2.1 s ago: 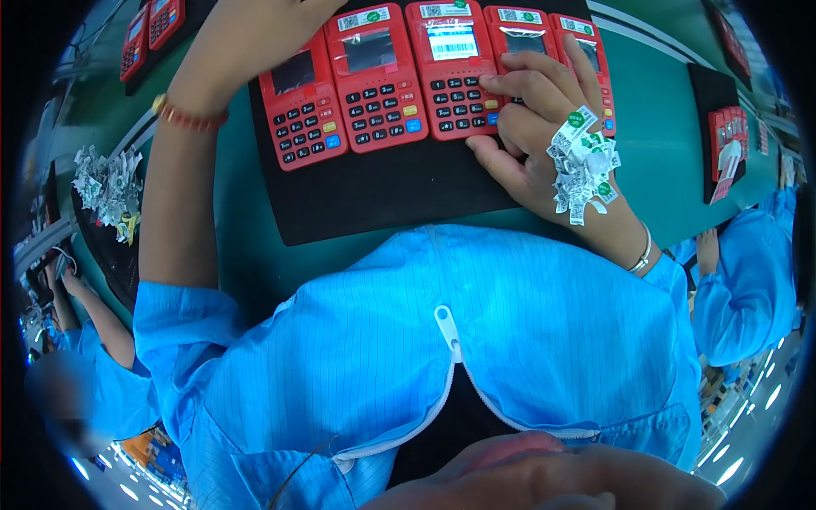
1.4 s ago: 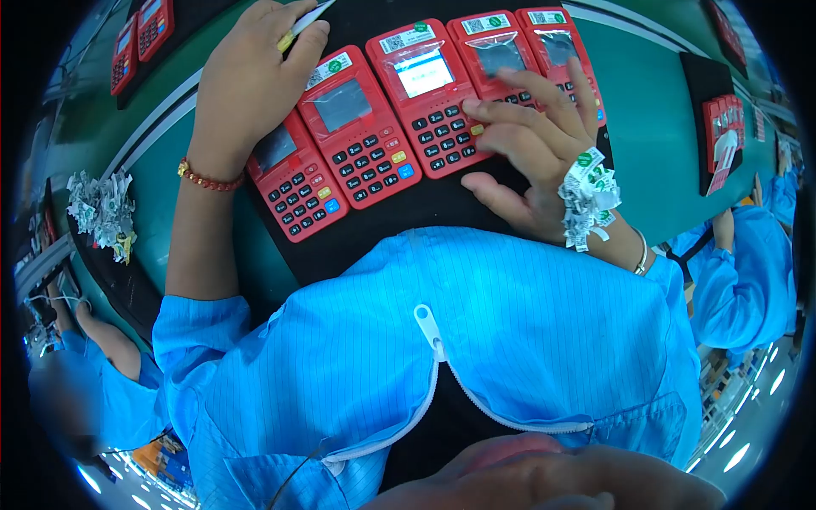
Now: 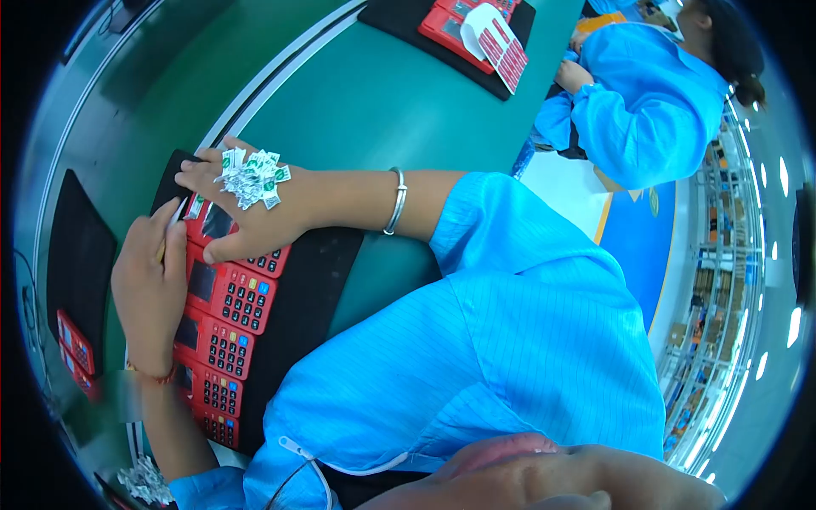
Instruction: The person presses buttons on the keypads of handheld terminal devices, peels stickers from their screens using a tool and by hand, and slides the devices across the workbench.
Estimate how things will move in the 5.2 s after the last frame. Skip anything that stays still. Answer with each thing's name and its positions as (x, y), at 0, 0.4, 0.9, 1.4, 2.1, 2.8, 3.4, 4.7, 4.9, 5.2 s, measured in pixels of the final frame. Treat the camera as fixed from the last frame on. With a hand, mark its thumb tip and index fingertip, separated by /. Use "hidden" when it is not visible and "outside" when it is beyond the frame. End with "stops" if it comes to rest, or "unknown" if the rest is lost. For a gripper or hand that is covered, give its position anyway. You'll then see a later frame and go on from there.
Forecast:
white and yellow pointed tool: (170, 229) (163, 193) (167, 292) (162, 304) (155, 322) (163, 325) (169, 327) (158, 357) (113, 389) (186, 394)
white and green sticker: (195, 207) (172, 156) hidden hidden hidden hidden hidden hidden hidden hidden
left hand: (177, 226)/(173, 201) (170, 180)/(165, 172) (161, 302)/(162, 271) (177, 283)/(178, 256) (165, 332)/(152, 297) (168, 323)/(156, 293) (166, 320)/(157, 318) (161, 360)/(152, 346) (120, 365)/(117, 356) (196, 397)/(173, 347)
right hand: (210, 258)/(191, 172) (210, 255)/(195, 166) (250, 291)/(205, 259) (256, 303)/(203, 267) (243, 305)/(195, 263) (264, 367)/(192, 324) (263, 362)/(187, 319) (257, 406)/(180, 378) (249, 407)/(180, 381) (257, 399)/(179, 356)

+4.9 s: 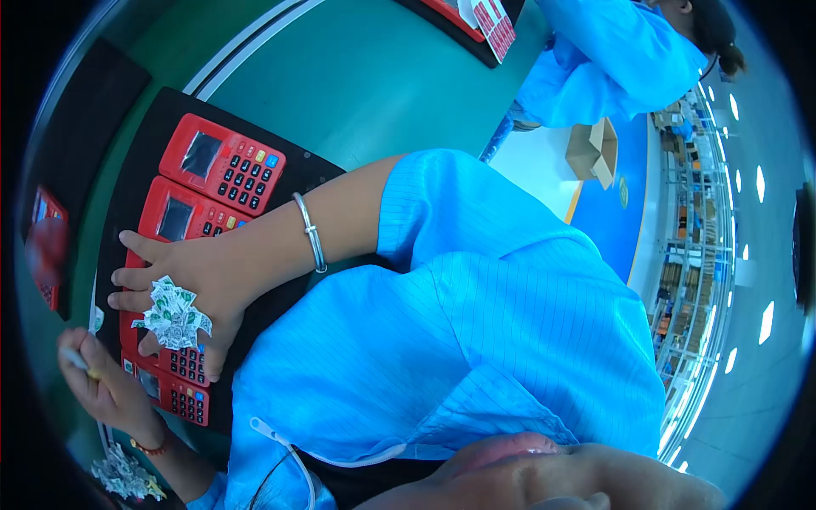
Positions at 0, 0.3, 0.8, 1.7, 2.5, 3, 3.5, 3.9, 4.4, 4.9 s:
red handheld terminal: (172, 395) (172, 395) (172, 395) (172, 395) (172, 395) (175, 394) (242, 270) (313, 197) (301, 272) (301, 272)
red handheld terminal: (176, 362) (176, 362) (176, 362) (176, 362) (176, 362) (137, 319) (246, 208) (369, 164) (330, 172) (330, 172)
red handheld terminal: (138, 270) (138, 270) (138, 270) (138, 270) (138, 270) (138, 270) (314, 123) (389, 80) (390, 157) (390, 157)
red handheld terminal: (191, 218) (191, 218) (191, 218) (191, 218) (191, 218) (191, 218) (367, 101) (426, 51) (430, 104) (430, 104)
red handheld terminal: (223, 163) (223, 163) (223, 163) (223, 163) (223, 163) (223, 163) (412, 67) (455, 25) (457, 67) (457, 67)
black mat: (242, 306) (242, 306) (242, 306) (242, 306) (242, 306) (242, 306) (348, 214) (392, 192) (480, 396) (480, 396)
white and yellow pointed tool: (80, 363) (151, 360) hidden hidden hidden (137, 405) (172, 300) (195, 252) (182, 276) (180, 288)
white and green sticker: (129, 367) (129, 367) (129, 367) (134, 358) (85, 345) hidden hidden hidden hidden hidden
left hand: (87, 337)/(84, 328) (161, 362)/(139, 311) (142, 422)/(130, 399) (135, 376)/(126, 353) (84, 367)/(78, 362) (138, 399)/(124, 382) (187, 296)/(169, 260) (212, 260)/(201, 202) (198, 283)/(194, 230) (203, 294)/(199, 244)
right hand: (213, 379)/(145, 353) (221, 370)/(145, 326) (230, 420)/(156, 396) (211, 403)/(154, 387) (221, 403)/(153, 391) (218, 411)/(151, 392) (289, 298)/(221, 259) (236, 203)/(239, 167) outside outside

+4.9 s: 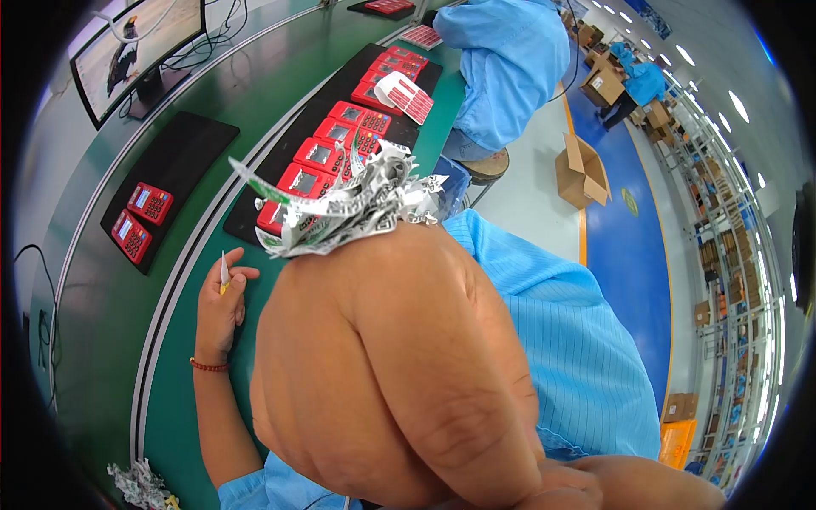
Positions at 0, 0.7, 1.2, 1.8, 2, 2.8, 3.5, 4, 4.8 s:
white and yellow pointed tool: (224, 273) (222, 280) (220, 284) (219, 289) (217, 291) (216, 294) stops
left hand: (239, 271)/(239, 251) (241, 277)/(242, 259) (237, 283)/(237, 264) (234, 289)/(235, 269) (234, 290)/(235, 270) (233, 294)/(236, 275) stops
right hand: (488, 506)/(430, 494) (539, 492)/(430, 471) outside/(404, 505) outside unknown

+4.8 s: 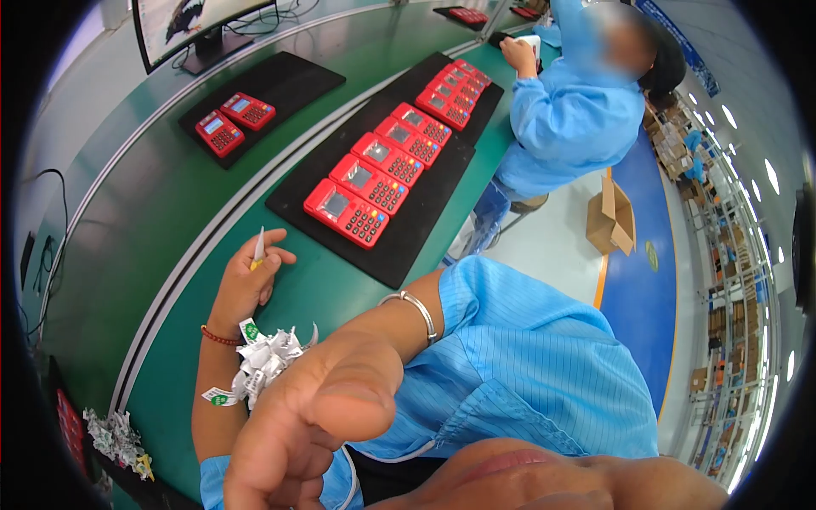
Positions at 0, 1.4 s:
right hand: (300, 392)/outside (242, 458)/outside

